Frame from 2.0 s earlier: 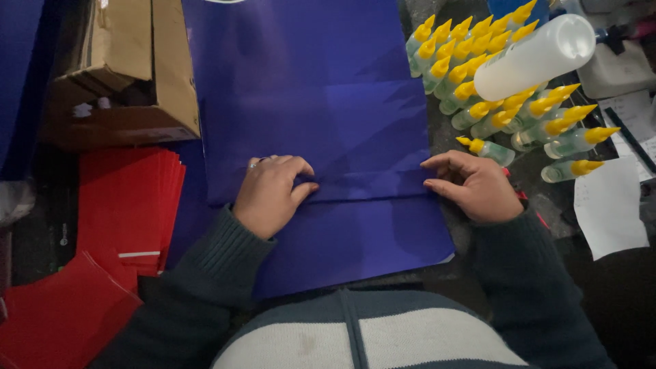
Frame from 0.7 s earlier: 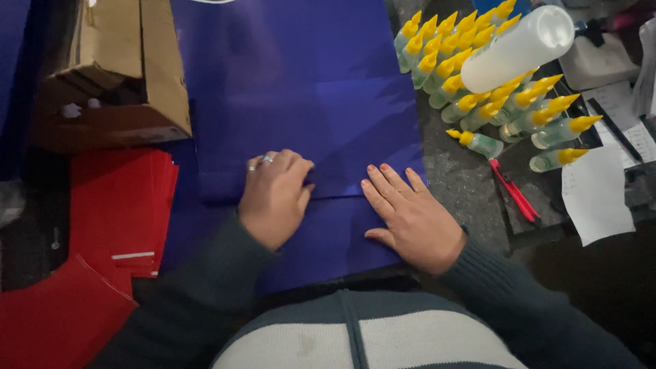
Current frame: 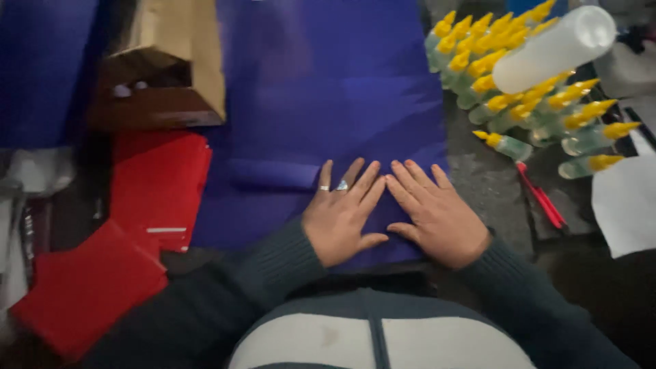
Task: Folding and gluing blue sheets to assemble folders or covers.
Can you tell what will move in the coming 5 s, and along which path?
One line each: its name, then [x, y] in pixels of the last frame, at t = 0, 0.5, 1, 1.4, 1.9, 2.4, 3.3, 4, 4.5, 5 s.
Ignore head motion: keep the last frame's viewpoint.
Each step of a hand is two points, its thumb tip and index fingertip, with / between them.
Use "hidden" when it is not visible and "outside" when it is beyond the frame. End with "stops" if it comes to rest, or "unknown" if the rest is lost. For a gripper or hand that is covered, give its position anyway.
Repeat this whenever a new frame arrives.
folded blue glossy sheet: [336, 133] [327, 141] [324, 147] [323, 127] [323, 127] [323, 127] [323, 127] [323, 127] [323, 127] [362, 130]
bunch of red folded covers: [90, 289] [90, 289] [90, 289] [90, 289] [90, 289] [88, 281] [162, 186] [155, 196] stops
left hand: [383, 241]/[380, 177] [355, 240]/[311, 165] [347, 239]/[296, 170] [344, 239]/[292, 172] [328, 234]/[276, 168] [282, 200]/[218, 144] [303, 203]/[246, 152] [348, 224]/[301, 161] [364, 223]/[320, 163] [380, 226]/[362, 160]
right hand: [392, 229]/[387, 177] [388, 232]/[386, 180] [389, 230]/[386, 180] [394, 222]/[391, 173] [270, 243]/[234, 188] [77, 279]/[57, 240] [157, 160]/[136, 138] [341, 169]/[324, 142] [378, 214]/[386, 166] [381, 216]/[392, 167]

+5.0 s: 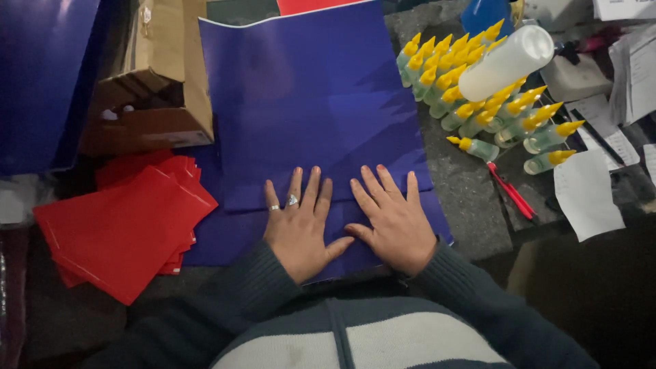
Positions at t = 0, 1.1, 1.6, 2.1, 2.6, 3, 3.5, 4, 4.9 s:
folded blue glossy sheet: [321, 150] [316, 155] [322, 154] [315, 152] [318, 153] [348, 124] [338, 168] [313, 181] [309, 192]
left hand: [349, 239]/[327, 177] [315, 262]/[278, 194] [282, 260]/[224, 205] [343, 248]/[337, 189] [331, 247]/[329, 215] [306, 210]/[297, 182] [292, 182]/[272, 150] [272, 130]/[282, 113] [275, 258]/[275, 236]
right hand: [349, 229]/[355, 181] [385, 235]/[406, 176] [422, 223]/[466, 161] [330, 133]/[341, 83] [355, 112]/[361, 99] [396, 107]/[399, 95] [380, 196]/[402, 148] [324, 263]/[300, 222] [364, 234]/[351, 208]

